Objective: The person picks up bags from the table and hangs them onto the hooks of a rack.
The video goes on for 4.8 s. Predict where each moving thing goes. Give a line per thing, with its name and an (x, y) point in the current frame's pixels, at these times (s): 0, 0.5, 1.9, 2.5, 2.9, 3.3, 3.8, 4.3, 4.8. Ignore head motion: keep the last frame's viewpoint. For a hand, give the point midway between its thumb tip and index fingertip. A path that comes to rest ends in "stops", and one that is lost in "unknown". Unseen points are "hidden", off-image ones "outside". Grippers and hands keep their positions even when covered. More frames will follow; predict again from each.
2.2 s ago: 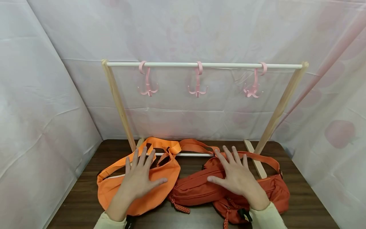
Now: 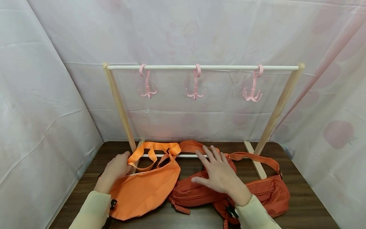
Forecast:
bright orange waist bag: (142, 191) (141, 192) (143, 184) (143, 182) (141, 184) (139, 184) (138, 184) (135, 187) (131, 187)
left hand: (128, 165) (126, 157) (117, 132) (113, 128) (103, 126) (100, 124) (93, 123) (85, 124) (87, 125)

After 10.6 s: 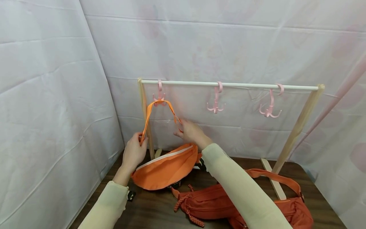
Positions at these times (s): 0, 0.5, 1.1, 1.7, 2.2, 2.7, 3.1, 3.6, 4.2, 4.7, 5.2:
left hand: (143, 137) (140, 140) (141, 142) (150, 143) (164, 148) (179, 154) (186, 159) (189, 164) (193, 165) stops
right hand: (174, 127) (181, 129) (194, 136) (207, 143) (214, 147) (217, 150) (218, 153) (218, 157) (216, 162) (216, 162) (216, 157)

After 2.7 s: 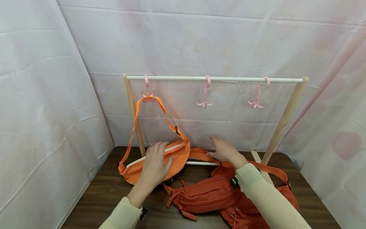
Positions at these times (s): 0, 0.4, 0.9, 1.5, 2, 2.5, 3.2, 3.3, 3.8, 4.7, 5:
rust-red waist bag: (205, 193) (205, 193) (205, 193) (205, 193) (205, 193) (205, 193) (207, 194) (208, 195) (210, 196) (212, 199) (214, 199)
left hand: (169, 151) (176, 156) (180, 160) (183, 162) (184, 163) (185, 163) (190, 161) (194, 160) (205, 157) (199, 158) (195, 152)
right hand: (208, 146) (209, 149) (209, 152) (207, 158) (208, 158) (207, 152) (219, 157) (220, 158) (224, 162) (229, 156) (230, 154)

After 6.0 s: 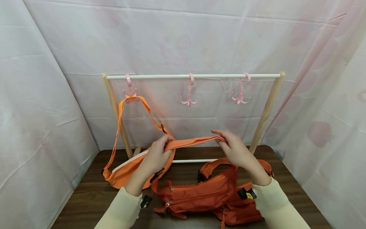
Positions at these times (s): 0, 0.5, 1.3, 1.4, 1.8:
rust-red waist bag: (200, 195) (196, 191) (188, 168) (187, 170) (189, 162)
left hand: (173, 146) (171, 145) (166, 128) (166, 124) (163, 110)
right hand: (212, 136) (209, 136) (207, 126) (207, 123) (207, 114)

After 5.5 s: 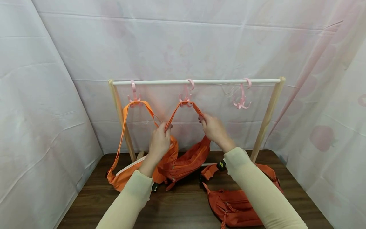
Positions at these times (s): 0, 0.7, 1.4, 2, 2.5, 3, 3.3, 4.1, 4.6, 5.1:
left hand: (170, 126) (171, 137) (170, 142) (166, 146) (165, 148) (165, 151) (167, 154) (190, 169) (198, 173) (208, 173)
right hand: (198, 120) (199, 129) (203, 129) (206, 134) (213, 140) (220, 144) (225, 147) (237, 155) (239, 159) (240, 163)

